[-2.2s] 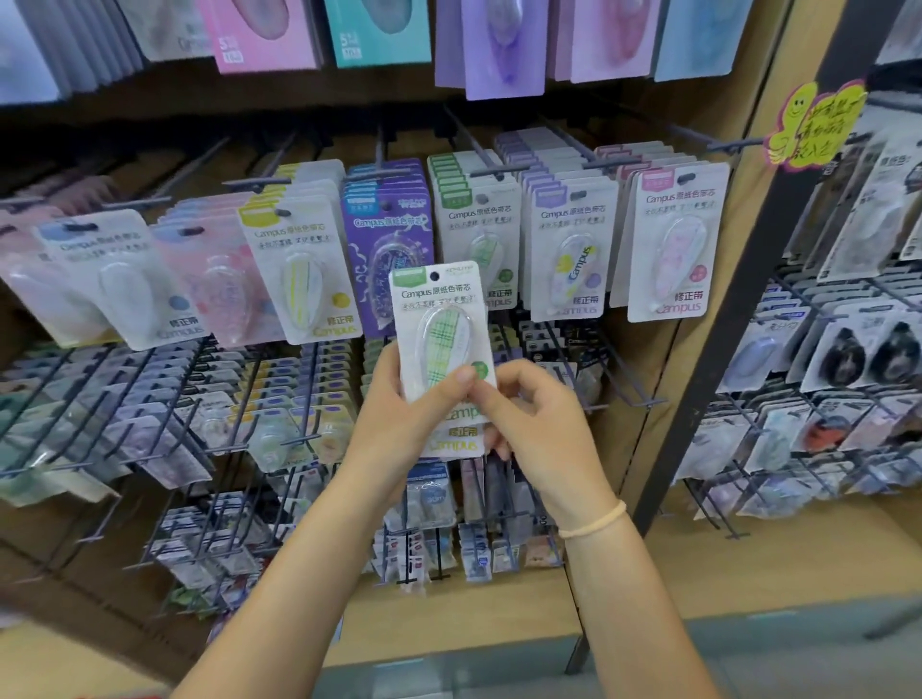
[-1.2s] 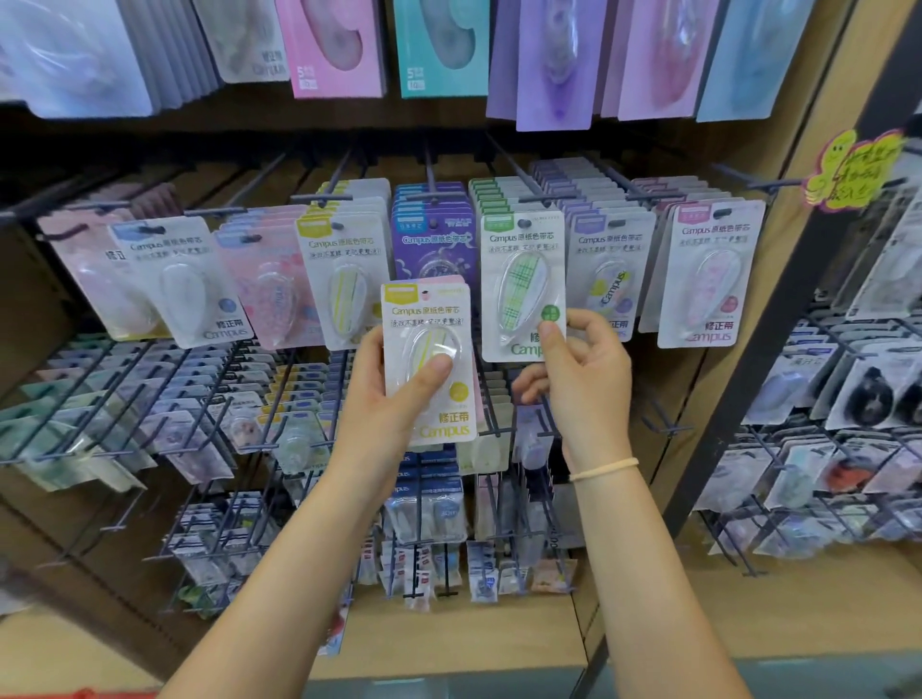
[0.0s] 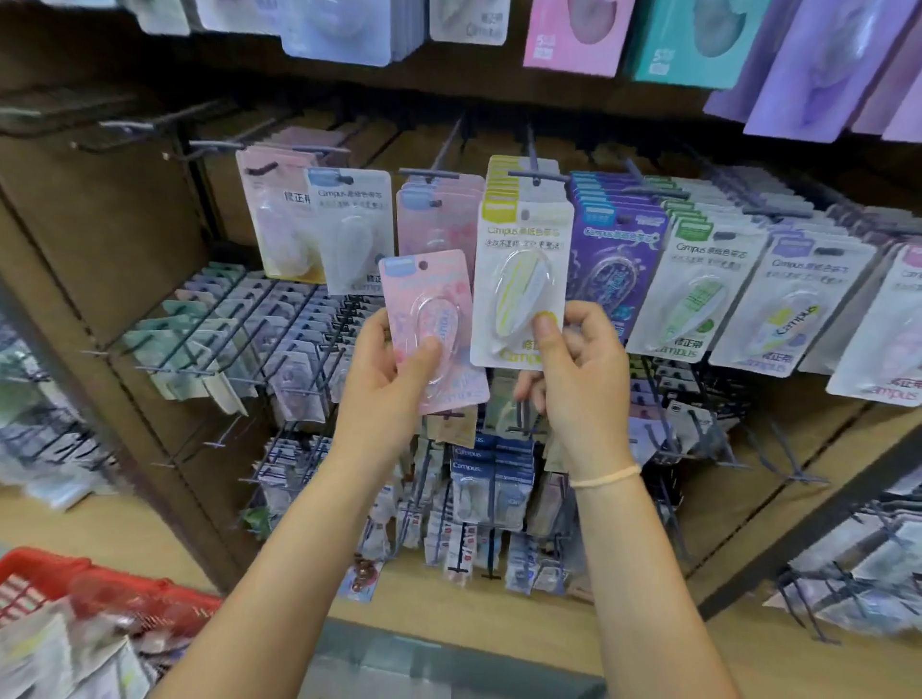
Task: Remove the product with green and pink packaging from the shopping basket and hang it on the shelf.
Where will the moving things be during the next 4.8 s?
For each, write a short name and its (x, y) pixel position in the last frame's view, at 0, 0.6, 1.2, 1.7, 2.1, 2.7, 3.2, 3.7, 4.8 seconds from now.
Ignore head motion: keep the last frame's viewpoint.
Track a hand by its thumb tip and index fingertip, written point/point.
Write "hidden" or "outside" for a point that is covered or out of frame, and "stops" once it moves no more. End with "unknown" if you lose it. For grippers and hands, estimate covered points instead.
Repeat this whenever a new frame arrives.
white correction tape pack with yellow label: (520, 285) (518, 276) (513, 269) (516, 268) (514, 246) (526, 247) stops
pink correction tape pack: (434, 331) (411, 319) (408, 319) (413, 319) (396, 315) (417, 278) (425, 272) (424, 272) (393, 238)
left hand: (433, 341)/(421, 309) (413, 327)/(401, 296) (407, 331)/(396, 312) (409, 331)/(401, 313) (392, 325)/(384, 307) (411, 289)/(408, 264) (418, 280)/(416, 255) (413, 271)/(416, 260) (198, 411)/(218, 403)
right hand: (545, 317)/(545, 331) (543, 301)/(546, 322) (534, 295)/(535, 319) (531, 294)/(561, 292) (490, 281)/(496, 229) (445, 289)/(446, 296) (460, 287)/(457, 303) (462, 279)/(462, 290) (252, 391)/(265, 371)

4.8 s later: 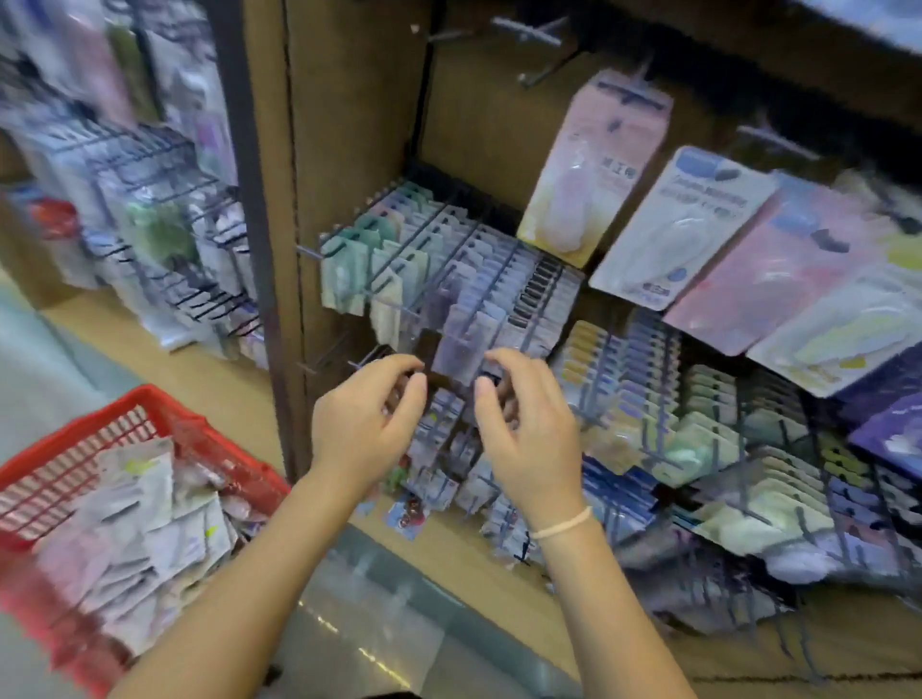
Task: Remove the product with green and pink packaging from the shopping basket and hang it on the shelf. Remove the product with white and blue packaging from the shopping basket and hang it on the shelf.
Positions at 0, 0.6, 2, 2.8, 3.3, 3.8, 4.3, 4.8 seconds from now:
white correction tape pack with light blue label: hidden hidden (146, 548) (116, 558) (71, 531) (26, 364) (200, 362) (448, 313)
left hand: (427, 369)/(431, 360) (114, 626)/(65, 609) (85, 613)/(33, 606) (86, 616)/(43, 607) (77, 561)/(45, 561) (12, 413)/(27, 396) (240, 382)/(255, 331) (474, 336)/(457, 289)
right hand: (503, 376)/(503, 351) (189, 558)/(211, 529) (138, 565)/(192, 519) (107, 597)/(137, 555) (91, 545)/(82, 531) (23, 367)/(57, 346) (202, 348)/(227, 316) (438, 359)/(461, 363)

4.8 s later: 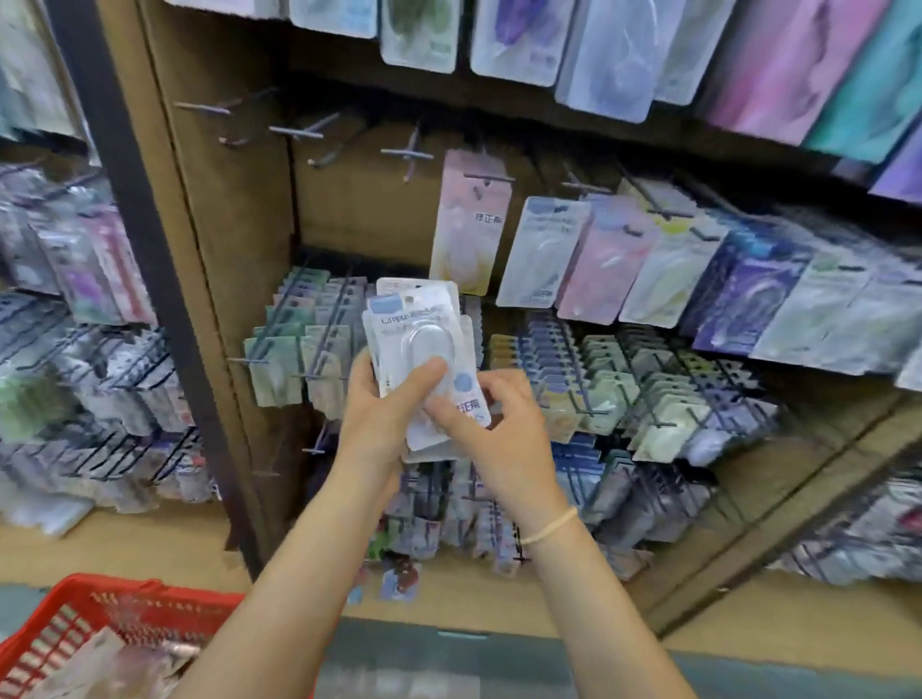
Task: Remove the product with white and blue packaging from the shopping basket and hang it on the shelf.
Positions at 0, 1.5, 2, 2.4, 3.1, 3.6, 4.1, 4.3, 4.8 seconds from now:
white correction tape pack with light blue label: (426, 360) (579, 268) (555, 254) (555, 249) (555, 249) (555, 249) (555, 249) hidden hidden
white correction tape pack with light blue label: hidden (465, 306) (463, 312) (479, 342) (475, 338) (500, 353) (565, 283) (567, 269) (554, 255)
white correction tape pack with light blue label: hidden hidden hidden hidden (474, 363) (496, 351) (544, 333) (532, 335) (534, 332)
white pack with dark blue correction tape: hidden hidden hidden hidden hidden hidden (422, 297) (409, 297) (413, 314)
left hand: (445, 371)/(409, 342) (482, 325)/(450, 304) (478, 333)/(439, 306) (495, 364)/(436, 330) (447, 349)/(412, 332) (466, 358)/(438, 326) (476, 344)/(448, 310) (468, 340)/(438, 309) (464, 342)/(435, 312)
right hand: (425, 398)/(442, 395) (568, 297)/(592, 278) (543, 283)/(552, 296) (495, 352)/(495, 361) (480, 357)/(468, 349) (492, 354)/(496, 338) (560, 278)/(567, 277) (565, 263)/(569, 264) (550, 267)/(557, 288)

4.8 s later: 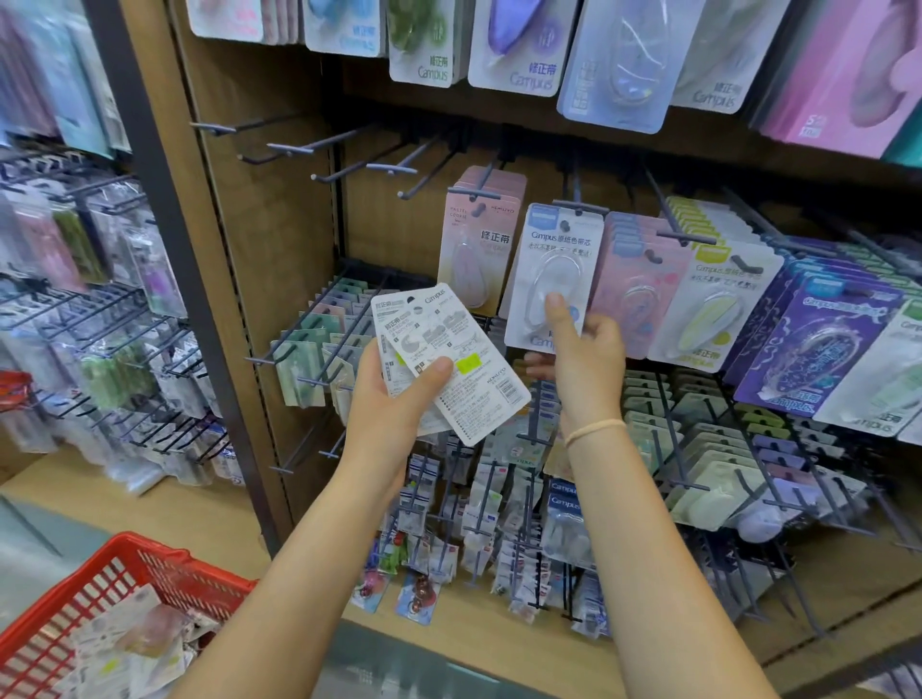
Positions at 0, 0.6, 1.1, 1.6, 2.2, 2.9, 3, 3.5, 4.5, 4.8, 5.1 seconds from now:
white correction tape pack with light blue label: (461, 363) (492, 383) (492, 383) (456, 396) (563, 313) (557, 281) stops
white pack with dark blue correction tape: (395, 331) (435, 365) (426, 362) (436, 332) (457, 360) (461, 348) (467, 349) (531, 337) outside outside outside
left hand: (445, 365)/(422, 331) (480, 373)/(451, 350) (457, 371)/(428, 330) (473, 383)/(457, 344) (465, 357)/(457, 325) (429, 320)/(462, 303) (439, 319)/(464, 302) (503, 355)/(489, 309) outside/(919, 455) outside outside
right hand: (553, 291)/(563, 315) (522, 362)/(482, 350) (511, 367)/(489, 347) (475, 382)/(476, 343) (565, 324)/(585, 315) (552, 319)/(590, 325) (545, 339)/(580, 331) (557, 350)/(541, 343) outside outside outside

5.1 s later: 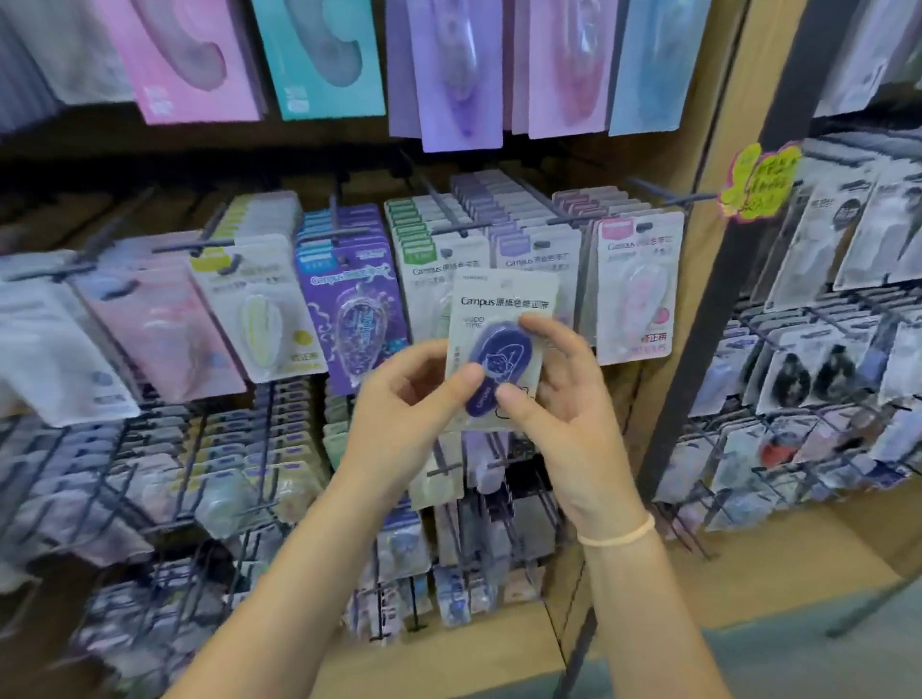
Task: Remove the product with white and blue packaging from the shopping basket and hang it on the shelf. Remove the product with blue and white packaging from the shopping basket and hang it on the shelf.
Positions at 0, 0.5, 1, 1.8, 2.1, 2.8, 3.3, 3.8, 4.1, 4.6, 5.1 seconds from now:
white pack with dark blue correction tape: (498, 349) outside outside outside outside hidden hidden hidden hidden hidden hidden
left hand: (493, 365)/(489, 354) outside outside outside outside outside outside outside outside outside outside
right hand: (506, 382)/(529, 319) outside outside outside outside outside outside outside outside outside outside

